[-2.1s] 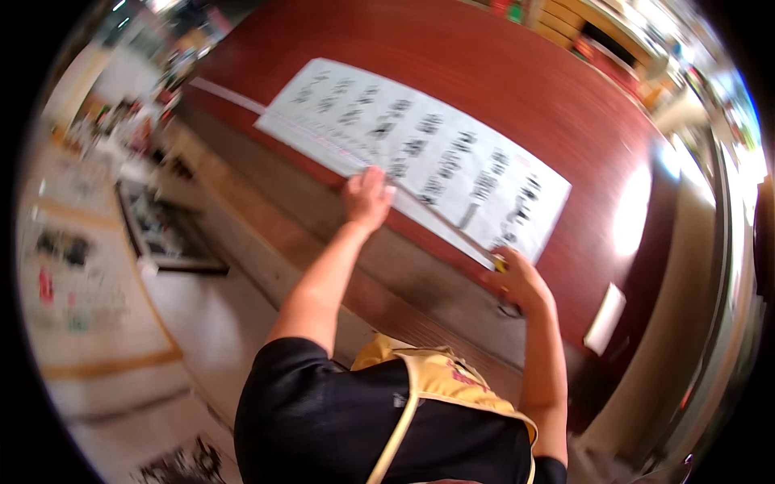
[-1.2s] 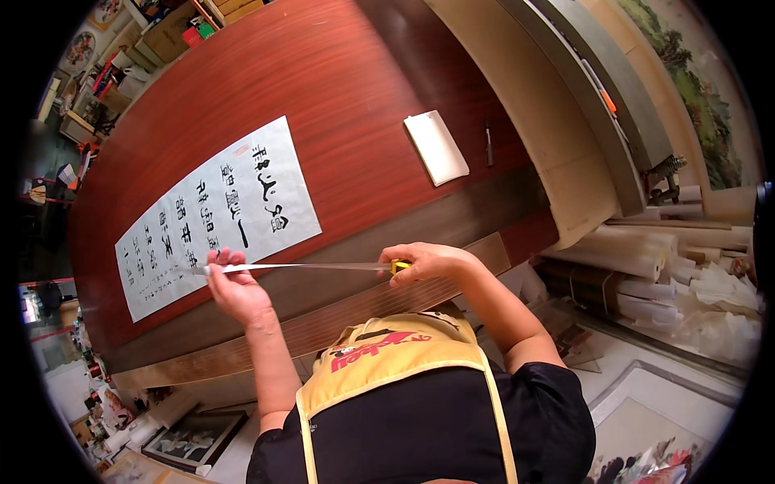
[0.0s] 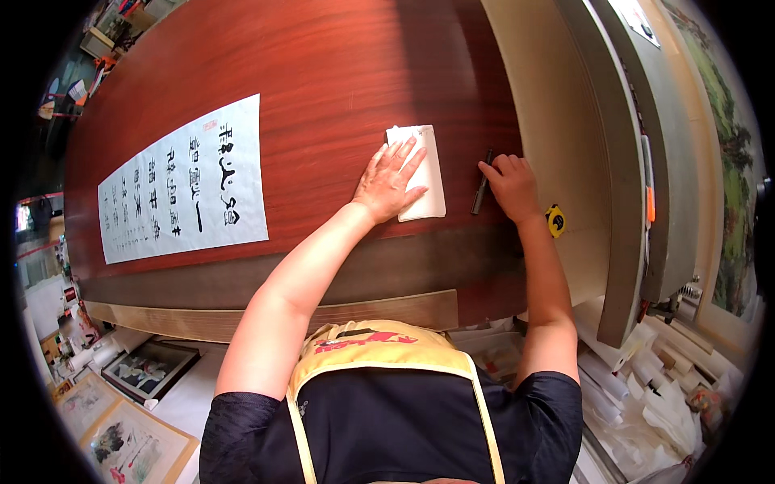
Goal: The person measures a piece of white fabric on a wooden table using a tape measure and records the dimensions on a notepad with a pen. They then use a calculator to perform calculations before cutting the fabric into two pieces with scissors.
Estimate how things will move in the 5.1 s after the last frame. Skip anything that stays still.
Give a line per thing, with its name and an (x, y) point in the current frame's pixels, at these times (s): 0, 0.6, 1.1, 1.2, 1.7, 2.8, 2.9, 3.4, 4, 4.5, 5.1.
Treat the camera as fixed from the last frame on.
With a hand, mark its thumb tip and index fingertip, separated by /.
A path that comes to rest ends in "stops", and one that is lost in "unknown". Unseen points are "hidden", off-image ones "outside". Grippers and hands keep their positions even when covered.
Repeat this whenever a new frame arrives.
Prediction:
white notepad: (417, 172) (417, 172) (417, 172) (417, 172) (417, 172) (430, 178) (428, 180) (418, 175) (420, 178) (426, 183) (378, 180)
black and gray pen: (482, 184) (480, 137) (471, 146) (472, 146) (475, 146) (488, 220) (497, 221) stops
right hand: (493, 174)/(484, 165) (456, 132)/(457, 128) (446, 138)/(453, 139) (446, 138)/(453, 139) (450, 138)/(456, 138) (502, 212)/(497, 186) (514, 238)/(515, 208) (456, 333)/(460, 329) (440, 263)/(448, 257) (451, 288)/(460, 280) (461, 380)/(468, 367)

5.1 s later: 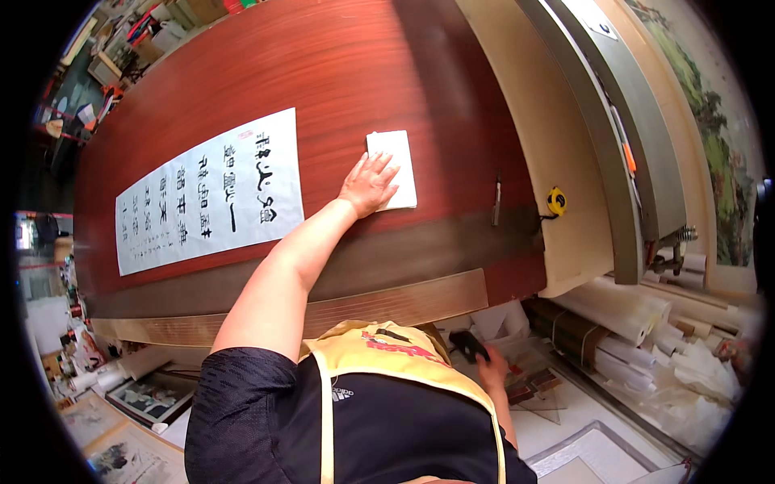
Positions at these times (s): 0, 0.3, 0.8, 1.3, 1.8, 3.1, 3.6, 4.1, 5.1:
white notepad: (391, 171) (373, 176) stops
black calculator: (469, 346) (462, 284) (425, 156) (426, 150) stops
left hand: (396, 187)/(397, 166) (381, 195)/(380, 169) stops
right hand: (478, 359)/(483, 346) (499, 304)/(502, 284) (465, 190)/(446, 172) (435, 177)/(462, 146) (412, 192)/(444, 155) unknown

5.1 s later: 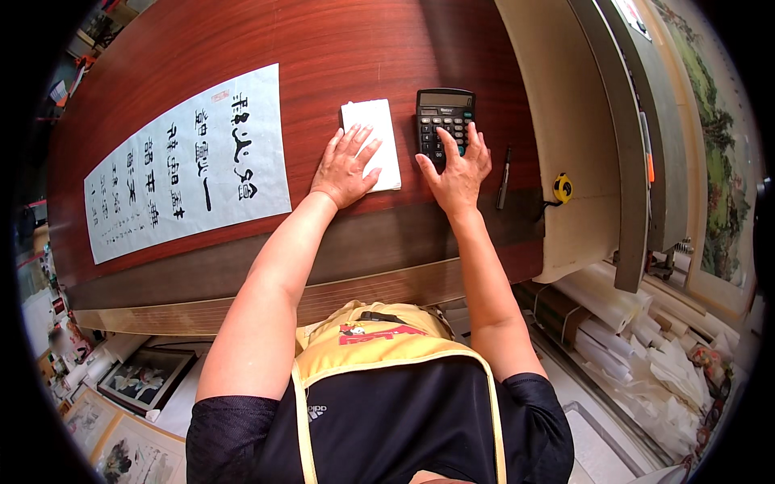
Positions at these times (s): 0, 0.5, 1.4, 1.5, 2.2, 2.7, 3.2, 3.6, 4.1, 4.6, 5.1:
black and gray pen: (504, 179) (504, 179) (504, 179) (504, 179) (504, 179) (504, 179) (504, 179) (504, 179) (504, 179) (508, 174) (484, 145)
right hand: (419, 157)/(443, 131) (435, 167)/(455, 148) (438, 167)/(457, 144) (425, 175)/(440, 149) (434, 168)/(451, 146) (450, 172)/(478, 148) (437, 161)/(469, 131) (431, 163)/(457, 135) (439, 173)/(467, 149) (493, 169)/(512, 154) (499, 143)/(490, 123)

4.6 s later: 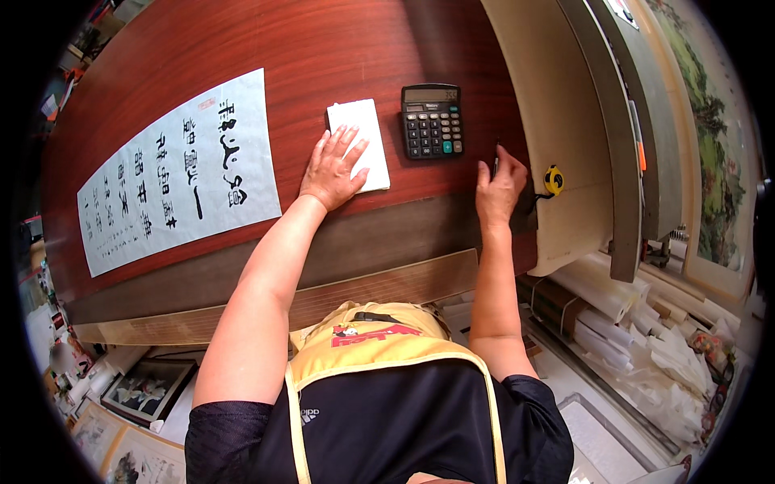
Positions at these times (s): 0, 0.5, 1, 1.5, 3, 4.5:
black and gray pen: (495, 168) (475, 140) (343, 109) (348, 120) (418, 138) (457, 168)
left hand: (365, 168)/(367, 139) (366, 168)/(366, 139) (355, 181)/(361, 146) (357, 182)/(361, 146) (353, 179)/(358, 145) (348, 176)/(354, 146)
right hand: (482, 164)/(500, 148) (485, 137)/(476, 117) (370, 104)/(359, 101) (363, 117)/(374, 120) (436, 127)/(435, 119) (459, 159)/(466, 152)

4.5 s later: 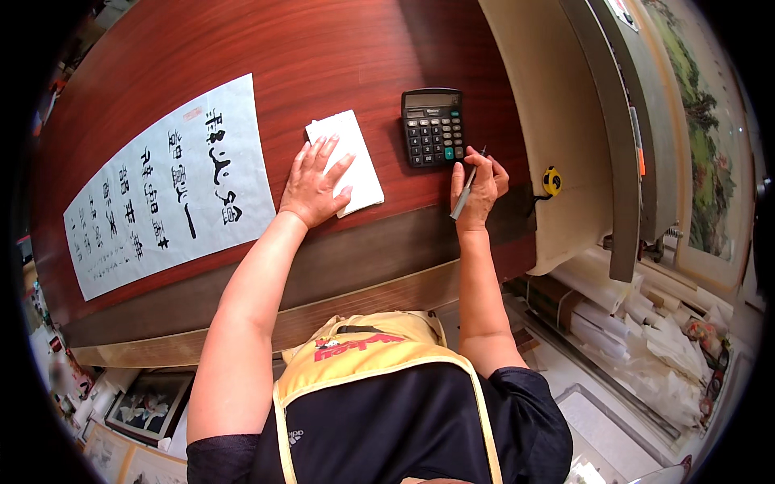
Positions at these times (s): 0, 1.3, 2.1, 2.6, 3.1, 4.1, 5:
black and gray pen: (467, 185) (380, 138) (382, 132) (457, 162) (459, 138) hidden hidden
black calculator: (434, 127) (434, 127) (434, 127) (434, 127) (432, 126) (542, 286) hidden
left hand: (345, 186)/(351, 155) (356, 191)/(358, 154) (355, 192)/(359, 154) (354, 189)/(358, 154) (348, 187)/(354, 154) (323, 165)/(328, 137) (304, 158)/(309, 127)
right hand: (459, 166)/(466, 160) (352, 126)/(365, 128) (358, 122)/(370, 124) (449, 130)/(441, 127) (428, 137)/(460, 116) (508, 293)/(537, 304) (423, 222)/(439, 211)

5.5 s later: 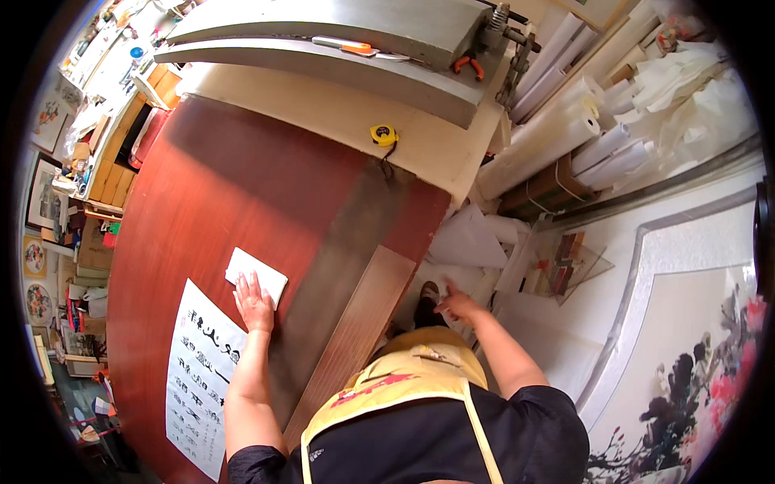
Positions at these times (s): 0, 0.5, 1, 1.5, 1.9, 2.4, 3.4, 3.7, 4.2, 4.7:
white notepad: (257, 277) (257, 277) (257, 277) (284, 238) (364, 236) (515, 224) (491, 140) (495, 142) hidden hidden
black and gray pen: (447, 286) (469, 264) hidden hidden hidden hidden hidden hidden hidden hidden
left hand: (264, 291)/(253, 272) (346, 270)/(329, 246) (319, 287)/(302, 270) (284, 246)/(257, 248) (347, 244)/(332, 227) (386, 255)/(383, 238) (374, 275)/(341, 259) (376, 275)/(343, 258) (383, 264)/(359, 248) outside
right hand: (441, 299)/(441, 284) (461, 275)/(460, 273) (403, 283)/(399, 271) (450, 297)/(448, 289) (416, 304)/(417, 269) (520, 247)/(521, 239) (490, 155)/(495, 150) (473, 188)/(476, 186) (475, 276)/(474, 283) (357, 342)/(351, 339)

